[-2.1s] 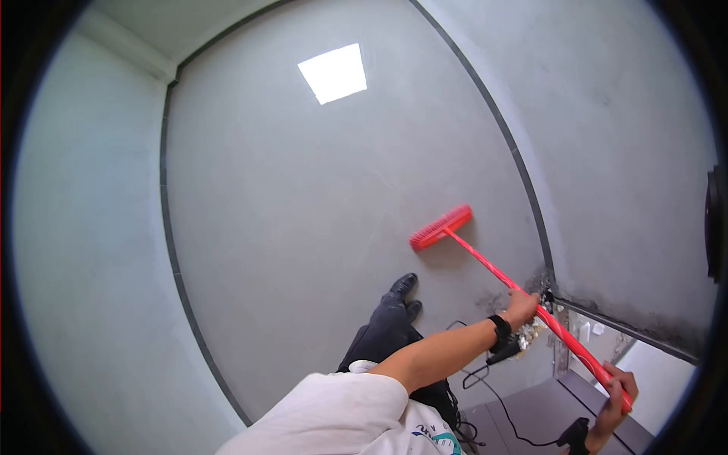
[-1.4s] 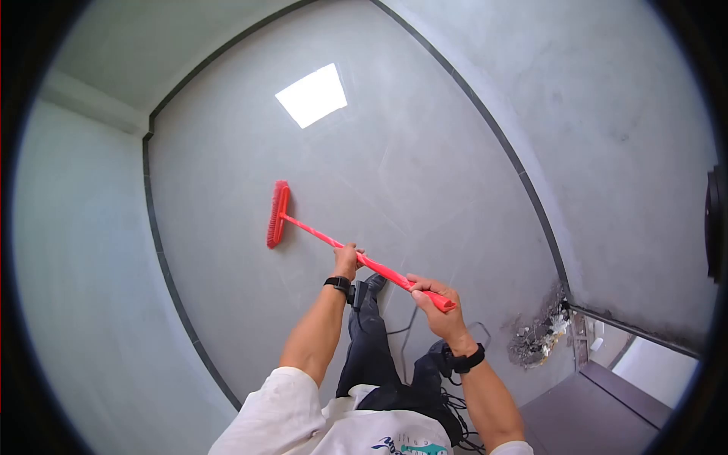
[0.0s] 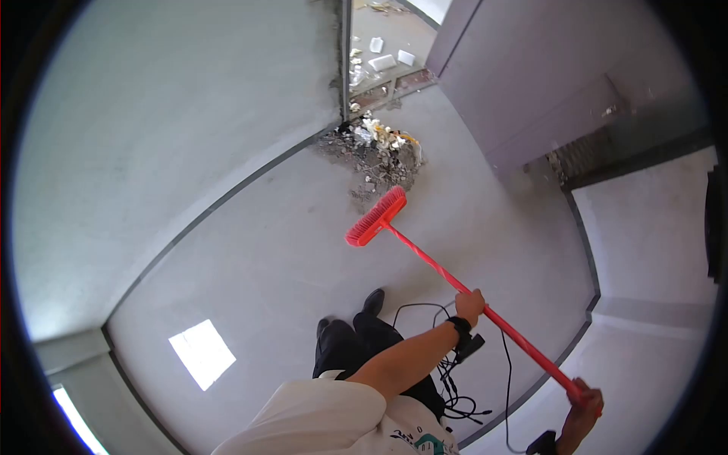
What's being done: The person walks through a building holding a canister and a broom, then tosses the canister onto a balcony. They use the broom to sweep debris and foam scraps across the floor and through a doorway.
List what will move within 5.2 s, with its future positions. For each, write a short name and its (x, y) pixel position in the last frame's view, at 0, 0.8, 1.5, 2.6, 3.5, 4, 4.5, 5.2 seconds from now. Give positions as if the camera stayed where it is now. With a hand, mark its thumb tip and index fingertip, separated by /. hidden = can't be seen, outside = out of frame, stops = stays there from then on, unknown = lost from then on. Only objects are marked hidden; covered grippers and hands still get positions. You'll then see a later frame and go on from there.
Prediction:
red broom: (453, 281) (426, 272) (444, 206) (431, 83) (452, 115) (473, 195) (460, 88) (468, 73)
pile of dirt and foam scraps: (381, 154) (394, 155) (391, 128) (367, 73) (369, 73) (369, 73) (407, 35) (396, 23)
left hand: (476, 291)/(474, 296) (427, 310)/(425, 314) (456, 236)/(450, 238) (429, 99)/(428, 102) (469, 147)/(469, 152) (492, 233)/(490, 240) (471, 114)/(467, 117) (486, 96)/(486, 100)
right hand: (598, 394)/(584, 396) (465, 397)/(463, 393) (498, 304)/(496, 305) (463, 125)/(463, 127) (511, 193)/(509, 195) (532, 283)/(529, 288) (510, 127)/(509, 133) (532, 97)/(532, 104)

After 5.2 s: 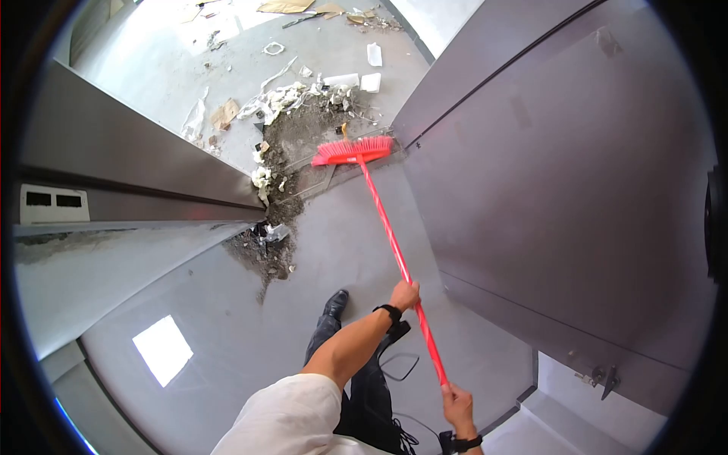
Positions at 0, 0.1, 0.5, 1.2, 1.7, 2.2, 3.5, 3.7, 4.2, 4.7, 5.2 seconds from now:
red broom: (398, 255) (403, 245) (429, 283) (287, 373) (220, 324) (239, 311) (238, 329) (224, 325) (242, 330) (288, 293) (289, 291)
pile of dirt and foam scraps: (298, 131) (296, 134) (291, 144) (291, 144) (224, 187) (216, 187) (236, 174) (236, 174) (236, 174) (234, 179) (243, 168)
left hand: (418, 291)/(415, 295) (427, 284)/(423, 288) (461, 297)/(467, 305) (313, 324)/(323, 322) (260, 286)/(267, 282) (307, 266)/(313, 262) (283, 303)/(286, 305) (256, 299)/(259, 301) (283, 304)/(284, 306) (329, 264)/(334, 265) (333, 256)/(344, 256)
right hand: (445, 387)/(444, 388) (463, 383)/(460, 385) (550, 416)/(546, 408) (505, 429)/(501, 419) (238, 451)/(250, 453) outside (493, 428)/(496, 433) (345, 419)/(355, 424) (457, 426)/(461, 430) (490, 414)/(499, 420) (647, 288)/(630, 310)

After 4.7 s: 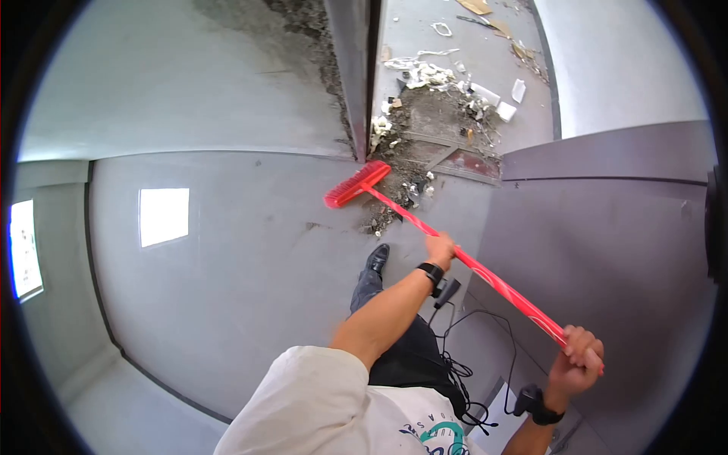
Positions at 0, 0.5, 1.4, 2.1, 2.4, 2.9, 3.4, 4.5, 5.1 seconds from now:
red broom: (436, 235) (456, 234) (472, 234) (310, 237) (391, 243) (326, 225) (416, 263) (472, 183) (490, 91)
pile of dirt and foam scraps: (425, 121) (438, 119) (409, 107) (345, 140) (351, 138) (394, 126) (394, 126) (429, 130) (422, 99)
left hand: (444, 233)/(446, 236) (465, 228)/(472, 234) (514, 243)/(520, 256) (346, 236)/(345, 237) (435, 233)/(441, 242) (353, 223)/(354, 226) (455, 259)/(460, 265) (476, 164)/(478, 167) (503, 111)/(502, 113)
right hand: (589, 352)/(584, 364) (662, 303)/(653, 317) unknown

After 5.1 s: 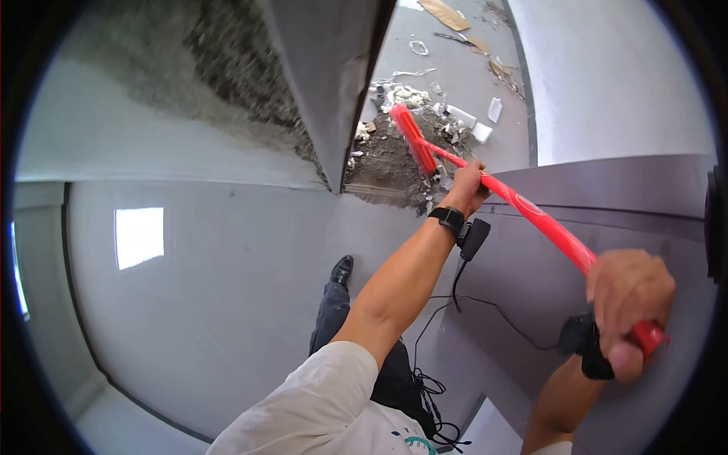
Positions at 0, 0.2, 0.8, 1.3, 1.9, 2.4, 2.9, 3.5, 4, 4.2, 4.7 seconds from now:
red broom: (478, 174) (521, 184) (469, 352) (510, 285) (472, 336) (508, 303) (533, 345) (565, 266) (549, 248) (552, 265) (481, 276)
pile of dirt and foam scraps: (400, 148) (409, 139) (457, 177) (489, 175) (496, 185) (513, 225) (607, 267) (571, 164) (512, 147) (518, 144) (464, 146)
left hand: (485, 166)/(484, 170) (527, 194)/(527, 199) (463, 366)/(459, 368) (468, 276)/(467, 279) (444, 348)/(439, 350) (464, 271)/(462, 270) (489, 332)/(487, 333) (526, 271)/(525, 275) (519, 262)/(516, 267) (537, 283)/(533, 289) (465, 283)/(465, 289)
right hand: (614, 357)/(627, 334) (645, 414)/(645, 399) outside (559, 406)/(547, 412) outside (531, 415)/(522, 417) (606, 408)/(598, 417) (652, 378)/(641, 392) (616, 380)/(603, 392) (624, 412)/(611, 425) (603, 345)/(594, 358)

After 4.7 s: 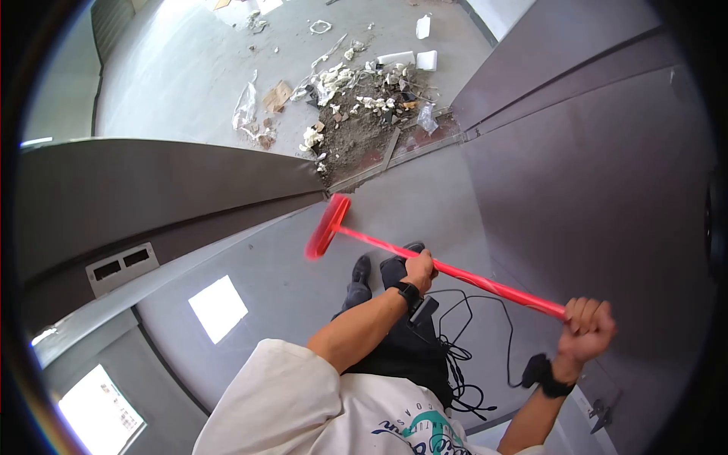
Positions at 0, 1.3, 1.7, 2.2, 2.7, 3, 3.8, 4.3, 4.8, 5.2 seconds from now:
red broom: (412, 255) (530, 242) (509, 138) (481, 46) (518, 85) (502, 47) (507, 161) (463, 177) (440, 236) (443, 245)
pile of dirt and foam scraps: (356, 117) (356, 117) (378, 63) (383, 38) outside outside (364, 98) (364, 98) (411, 109) (406, 173)
left hand: (435, 250)/(436, 257) (525, 243)/(527, 245) (508, 165)/(511, 172) (475, 83)/(473, 83) (502, 128)/(501, 130) (498, 91)/(496, 94) (517, 185)/(516, 195) (470, 208)/(467, 214) (430, 238)/(430, 243) (435, 232)/(432, 242)
right hand: (609, 312)/(600, 330) (672, 361)/(656, 381) unknown

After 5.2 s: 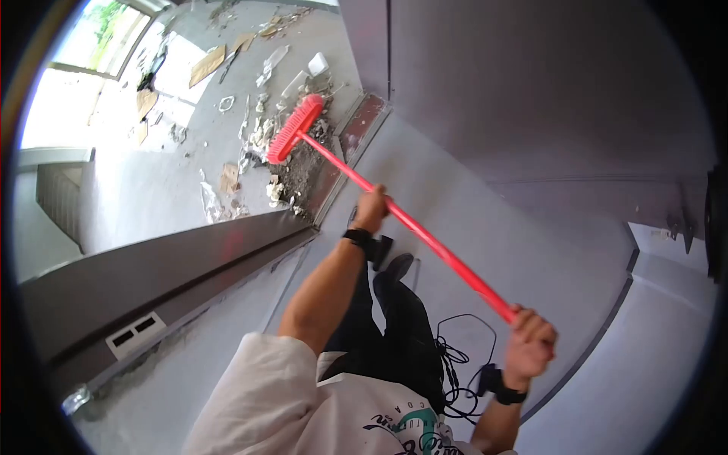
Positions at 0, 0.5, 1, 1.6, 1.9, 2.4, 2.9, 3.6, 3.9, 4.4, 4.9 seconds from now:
red broom: (370, 188) (402, 257) (428, 248) (436, 293) (457, 331) (582, 328) (508, 196) (426, 103) (381, 79) (410, 169) (343, 179)
left hand: (383, 189)/(388, 199) (423, 248)/(427, 253) (455, 249)/(460, 259) (442, 283)/(439, 288) (448, 315)/(445, 321) (560, 291)/(557, 292) (466, 164)/(466, 167) (436, 110)/(437, 112) (419, 78)/(422, 83) (438, 146)/(439, 149) (372, 126)/(381, 127)
right hand: (538, 342)/(534, 346) (552, 419)/(552, 421) (626, 445)/(612, 451) outside outside (619, 402)/(619, 408) (625, 301)/(619, 308) (578, 53)/(597, 81) (661, 174)/(661, 182) outside/(604, 11) unknown

